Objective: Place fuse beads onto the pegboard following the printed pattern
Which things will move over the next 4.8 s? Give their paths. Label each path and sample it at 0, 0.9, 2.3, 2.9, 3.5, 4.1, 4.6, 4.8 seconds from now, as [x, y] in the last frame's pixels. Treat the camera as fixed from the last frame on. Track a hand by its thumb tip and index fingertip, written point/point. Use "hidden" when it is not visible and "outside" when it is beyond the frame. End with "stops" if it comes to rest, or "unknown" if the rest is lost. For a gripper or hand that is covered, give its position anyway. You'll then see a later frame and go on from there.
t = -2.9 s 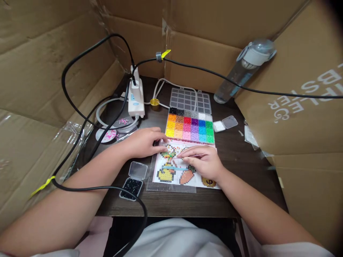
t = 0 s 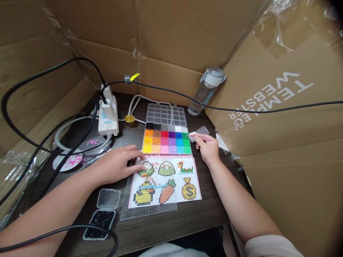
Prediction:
pink tweezers: [199, 136] [189, 154] [166, 175] [166, 175] [207, 137] [200, 137] stops
right hand: [194, 136]/[191, 135] [181, 153]/[178, 152] [157, 180]/[152, 180] [156, 180]/[152, 180] [199, 137]/[196, 136] [195, 135]/[192, 134] stops

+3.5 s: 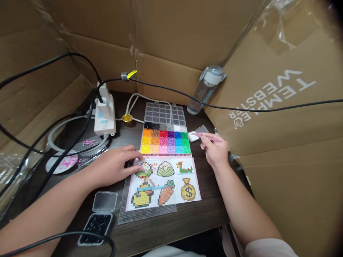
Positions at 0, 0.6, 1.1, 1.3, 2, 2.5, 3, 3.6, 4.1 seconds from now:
pink tweezers: [207, 136] [200, 137] [201, 137] [201, 137] [166, 175] [165, 178] [166, 175] [166, 176] [193, 148]
right hand: [198, 137]/[196, 136] [194, 135]/[191, 134] [194, 135]/[191, 134] [194, 135]/[192, 134] [157, 180]/[153, 180] [156, 183]/[152, 183] [157, 180]/[152, 181] [156, 182]/[152, 182] [185, 149]/[182, 147]

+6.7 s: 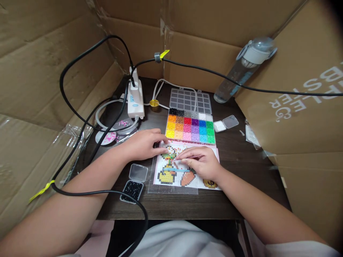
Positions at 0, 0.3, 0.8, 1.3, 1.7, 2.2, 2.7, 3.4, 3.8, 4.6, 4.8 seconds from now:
pink tweezers: [190, 158] [190, 158] [223, 133] [228, 124] stops
right hand: [180, 161]/[175, 160] [180, 161]/[176, 161] [213, 133]/[210, 132] [222, 122]/[218, 122] [218, 124]/[215, 123] stops

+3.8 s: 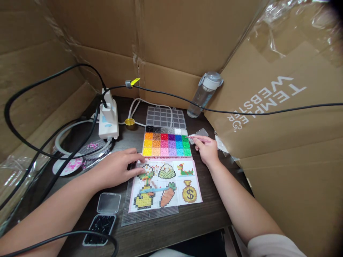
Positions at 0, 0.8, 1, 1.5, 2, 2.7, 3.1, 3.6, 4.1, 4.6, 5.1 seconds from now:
pink tweezers: [199, 138] [199, 138] [199, 138] [201, 139] [169, 172] [167, 176] [172, 170] [200, 138] stops
right hand: [193, 138]/[191, 137] [193, 138]/[190, 137] [193, 138]/[190, 137] [194, 138]/[192, 137] [160, 176]/[155, 176] [159, 180]/[154, 181] [163, 175]/[160, 174] [193, 137]/[192, 136] stops

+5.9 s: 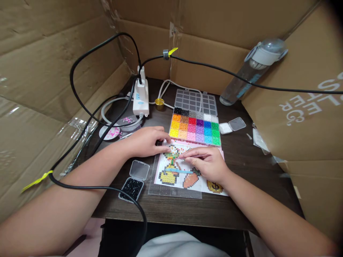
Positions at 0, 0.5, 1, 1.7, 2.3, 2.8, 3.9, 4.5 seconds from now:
pink tweezers: [194, 157] [194, 157] [211, 140] [234, 124] [231, 124] [231, 124] [232, 123] [199, 151]
right hand: [184, 159]/[179, 158] [184, 159]/[179, 158] [201, 140]/[197, 138] [225, 121]/[222, 122] [222, 122]/[219, 122] [223, 122]/[220, 122] [223, 122]/[221, 122] [189, 152]/[187, 152]

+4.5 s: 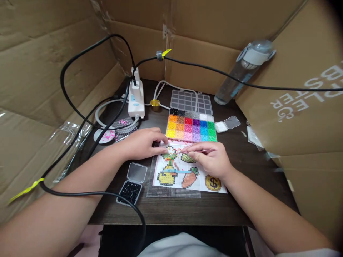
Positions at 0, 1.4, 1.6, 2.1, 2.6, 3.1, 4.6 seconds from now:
pink tweezers: [196, 151] [190, 155] [190, 155] [190, 156] [190, 155] [200, 142] [218, 148]
right hand: [187, 152]/[184, 152] [182, 159]/[177, 158] [182, 159]/[177, 158] [182, 159]/[177, 158] [182, 158]/[177, 158] [197, 143]/[194, 142] [216, 159]/[210, 159]

